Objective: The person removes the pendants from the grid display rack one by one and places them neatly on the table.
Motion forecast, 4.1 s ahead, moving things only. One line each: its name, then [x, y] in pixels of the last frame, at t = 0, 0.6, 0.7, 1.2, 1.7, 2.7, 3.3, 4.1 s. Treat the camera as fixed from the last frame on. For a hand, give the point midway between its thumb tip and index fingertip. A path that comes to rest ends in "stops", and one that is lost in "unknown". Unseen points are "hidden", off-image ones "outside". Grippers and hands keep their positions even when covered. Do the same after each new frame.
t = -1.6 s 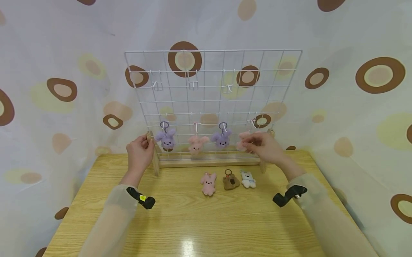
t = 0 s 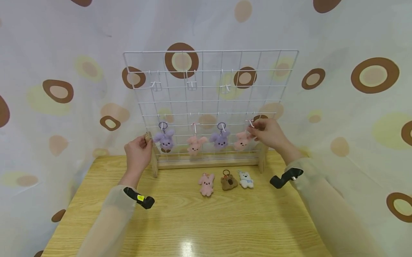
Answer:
pink plush bunny pendant: [242, 141] [245, 143] [247, 144] [251, 145] [251, 148] [237, 161] [226, 167] [205, 177]
right hand: [251, 129] [253, 127] [253, 127] [257, 128] [258, 131] [240, 146] [229, 152] [207, 162]

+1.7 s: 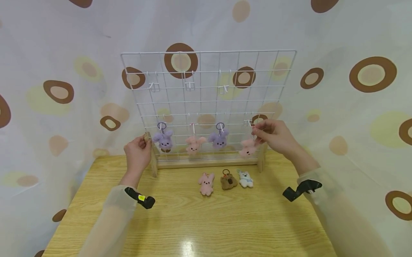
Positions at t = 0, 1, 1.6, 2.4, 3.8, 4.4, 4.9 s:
pink plush bunny pendant: [248, 148] [235, 161] [224, 167] [202, 177] [189, 184] [185, 184] [183, 187]
right hand: [256, 132] [238, 146] [227, 152] [205, 162] [190, 169] [187, 169] [183, 172]

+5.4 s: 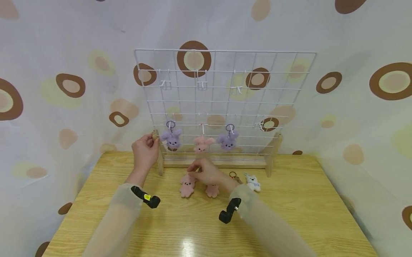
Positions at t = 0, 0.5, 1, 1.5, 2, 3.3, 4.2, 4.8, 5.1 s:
purple plush bunny pendant: [227, 141] [227, 141] [227, 141] [227, 141] [227, 141] [228, 146] [234, 156] [245, 172] [252, 180]
right hand: [194, 170] [208, 166] [221, 159] [232, 148] [237, 136] [237, 132] [242, 142] [253, 159] [258, 166]

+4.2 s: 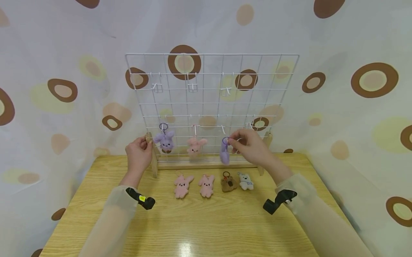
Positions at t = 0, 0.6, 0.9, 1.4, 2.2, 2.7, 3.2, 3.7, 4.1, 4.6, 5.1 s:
purple plush bunny pendant: [225, 155] [236, 170] [244, 178] [252, 189] [260, 208] [254, 207] [247, 203] [252, 203] stops
right hand: [233, 141] [244, 157] [249, 164] [257, 176] [267, 193] [252, 190] [254, 191] [258, 189] [254, 188] [254, 185] [249, 179]

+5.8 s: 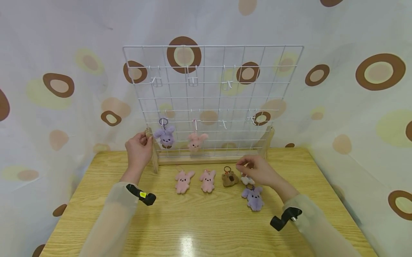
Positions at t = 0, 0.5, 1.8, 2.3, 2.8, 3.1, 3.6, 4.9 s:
pink plush bunny pendant: [196, 141] [196, 141] [196, 141] [196, 141] [192, 141] [194, 142] [197, 141] [205, 155]
right hand: [239, 166] [232, 157] [202, 137] [201, 132] [198, 131] [197, 132] [200, 129] [207, 140]

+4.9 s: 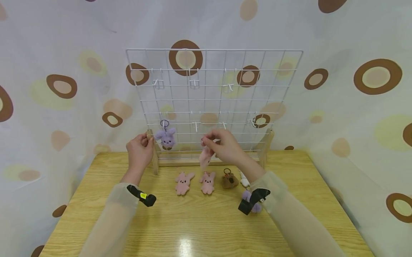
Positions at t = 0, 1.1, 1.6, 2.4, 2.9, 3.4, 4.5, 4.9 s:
pink plush bunny pendant: [205, 156] [228, 180] [233, 191] [240, 209] [234, 206] [230, 205] stops
right hand: [208, 141] [231, 166] [237, 176] [244, 192] [239, 183] [231, 179] [228, 178] [224, 167]

